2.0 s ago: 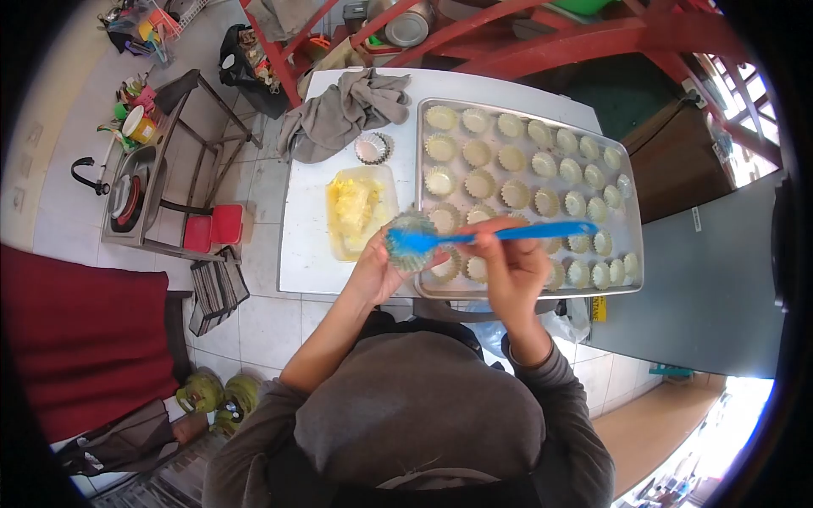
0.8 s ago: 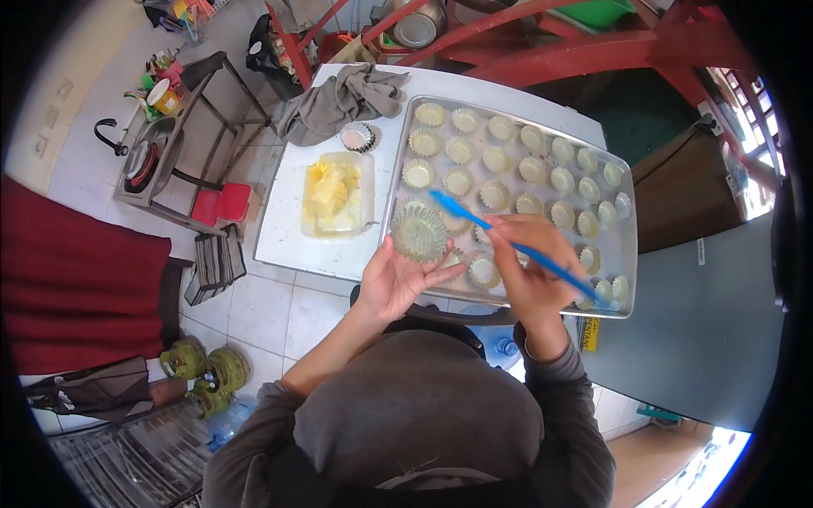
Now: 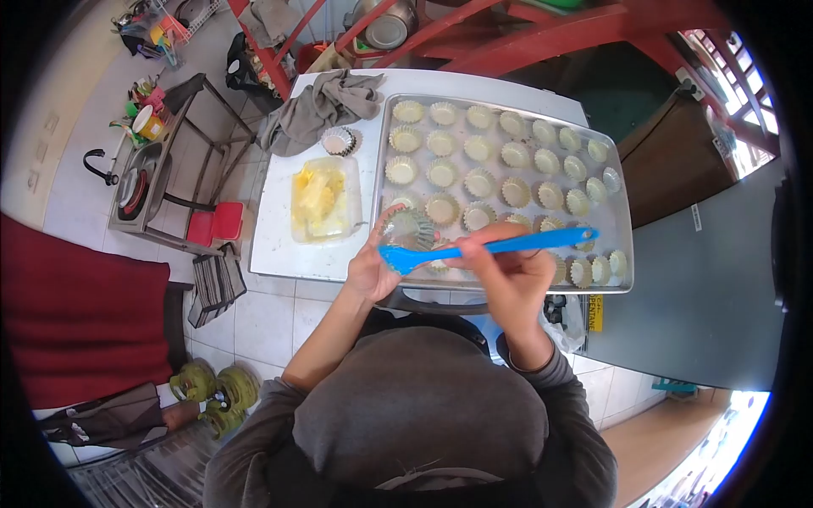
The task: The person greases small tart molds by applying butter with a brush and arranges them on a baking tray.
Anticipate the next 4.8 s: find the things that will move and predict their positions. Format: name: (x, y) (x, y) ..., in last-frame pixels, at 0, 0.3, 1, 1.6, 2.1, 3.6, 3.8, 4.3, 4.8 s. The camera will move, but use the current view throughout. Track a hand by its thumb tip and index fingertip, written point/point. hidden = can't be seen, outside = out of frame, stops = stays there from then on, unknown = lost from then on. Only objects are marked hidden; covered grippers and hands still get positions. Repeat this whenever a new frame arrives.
blue silicone pastry brush: (486, 248) (478, 236) (493, 256) (462, 300) (424, 334) (665, 321) (675, 343) (666, 359) (664, 365)
fluted metal tart mold: (409, 234) (410, 236) (408, 225) (427, 236) (420, 262) (572, 262) (613, 232) (602, 233) (597, 190)
left hand: (379, 252)/(401, 203) (387, 245)/(407, 207) (410, 244)/(401, 199) (416, 252)/(430, 201) (397, 232)/(437, 256) (583, 256)/(585, 247) (622, 247)/(633, 219) (601, 239)/(614, 228) (613, 197)/(618, 174)
right hand: (468, 244)/(473, 235) (469, 236)/(477, 225) (476, 247)/(484, 237) (455, 290)/(456, 277) (422, 316)/(420, 306) (661, 317)/(666, 311) (680, 342)/(682, 337) (673, 360)/(673, 355) (671, 366)/(671, 363)

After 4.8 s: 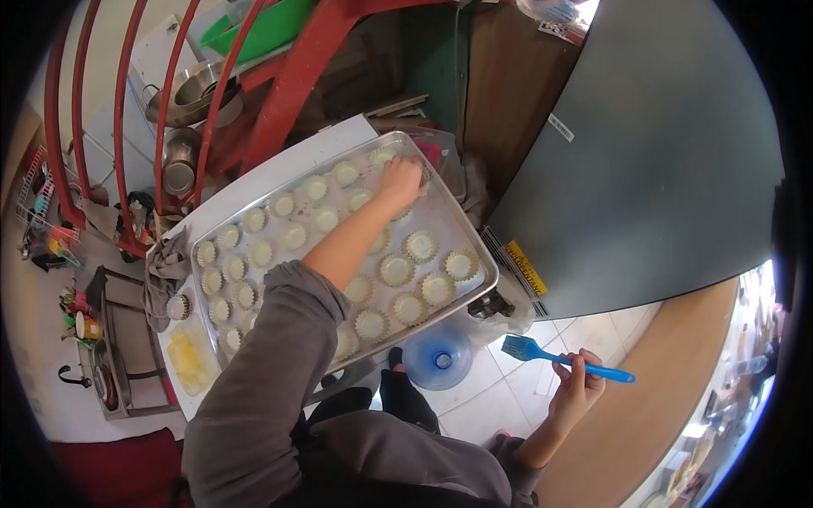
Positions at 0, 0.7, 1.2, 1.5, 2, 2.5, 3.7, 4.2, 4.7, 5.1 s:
blue silicone pastry brush: (568, 362) (289, 292) (138, 365) (153, 350) (155, 346) (174, 321) (130, 407) (133, 403) (137, 390) (142, 390)
fluted metal tart mold: (418, 174) (187, 408) (184, 408) (186, 405) (187, 403) (191, 406) (155, 399) stops
left hand: (423, 194)/(415, 166) (202, 417)/(177, 398) (192, 415)/(171, 402) (195, 412)/(175, 396) (195, 411)/(176, 396) (198, 415)/(180, 398) (164, 409)/(137, 391) (158, 409)/(131, 391) (160, 405)/(133, 389) (161, 403)/(135, 389)
right hand: (579, 358)/(581, 351) (296, 283)/(290, 274) (137, 366)/(136, 363) (151, 349)/(152, 346) (153, 349)/(155, 345) (168, 313)/(174, 312) (133, 409)/(128, 406) (135, 404)/(131, 401) (134, 388)/(133, 382) (140, 390)/(138, 383)

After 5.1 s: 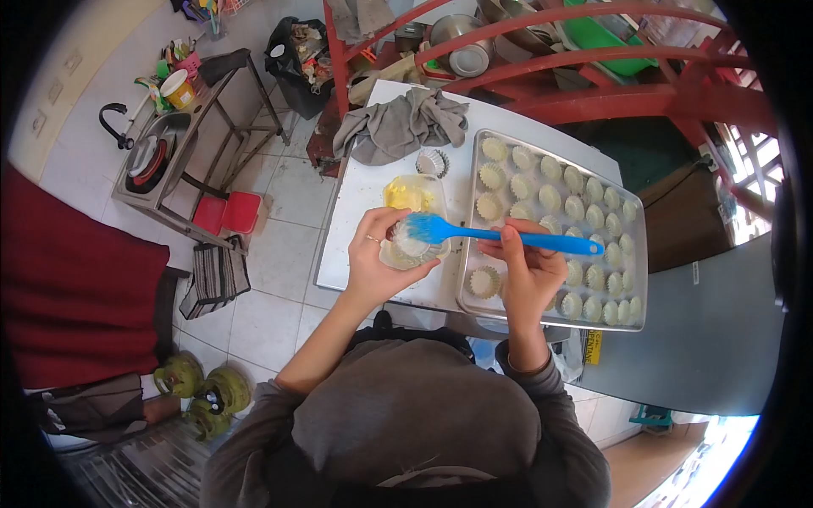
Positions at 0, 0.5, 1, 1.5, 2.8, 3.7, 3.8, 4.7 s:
blue silicone pastry brush: (502, 236) (508, 250) (513, 255) (511, 256) (472, 290) (511, 273) (515, 276) (497, 283)
fluted metal tart mold: (414, 236) (421, 238) (425, 248) (420, 250) (418, 269) (417, 250) (413, 250) (432, 245)
left hand: (432, 258)/(410, 213) (423, 255)/(417, 216) (427, 268)/(426, 225) (427, 275)/(420, 226) (432, 301)/(421, 240) (423, 269)/(418, 233) (420, 265)/(415, 231) (424, 261)/(426, 229)
right hand: (500, 234)/(502, 223) (492, 246)/(499, 233) (491, 256)/(493, 246) (491, 263)/(493, 253) (458, 289)/(457, 277) (498, 264)/(502, 255) (491, 268)/(497, 258) (479, 283)/(480, 269)

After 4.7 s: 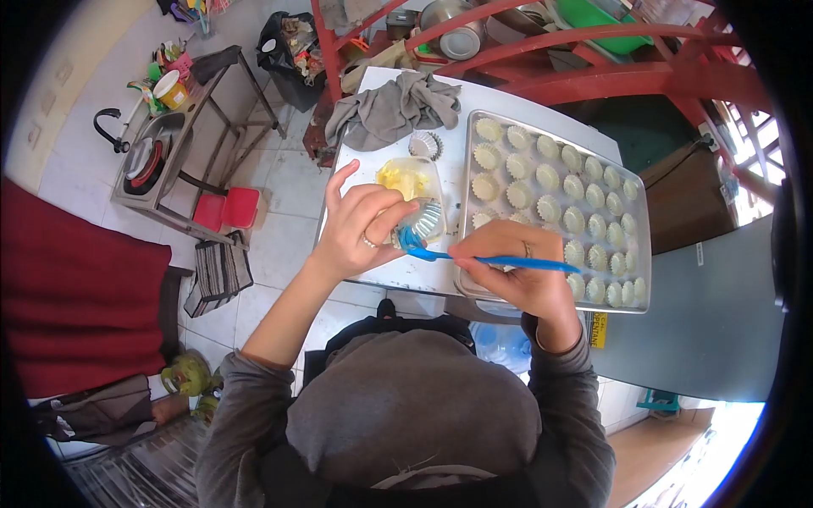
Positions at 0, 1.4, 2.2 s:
blue silicone pastry brush: (486, 259) (679, 303) (680, 363)
fluted metal tart mold: (420, 224) (635, 282) (664, 217)
left hand: (414, 242)/(412, 207) (635, 302)/(636, 267) (666, 231)/(671, 207)
right hand: (469, 259)/(467, 244) (672, 293)/(685, 288) (683, 364)/(685, 362)

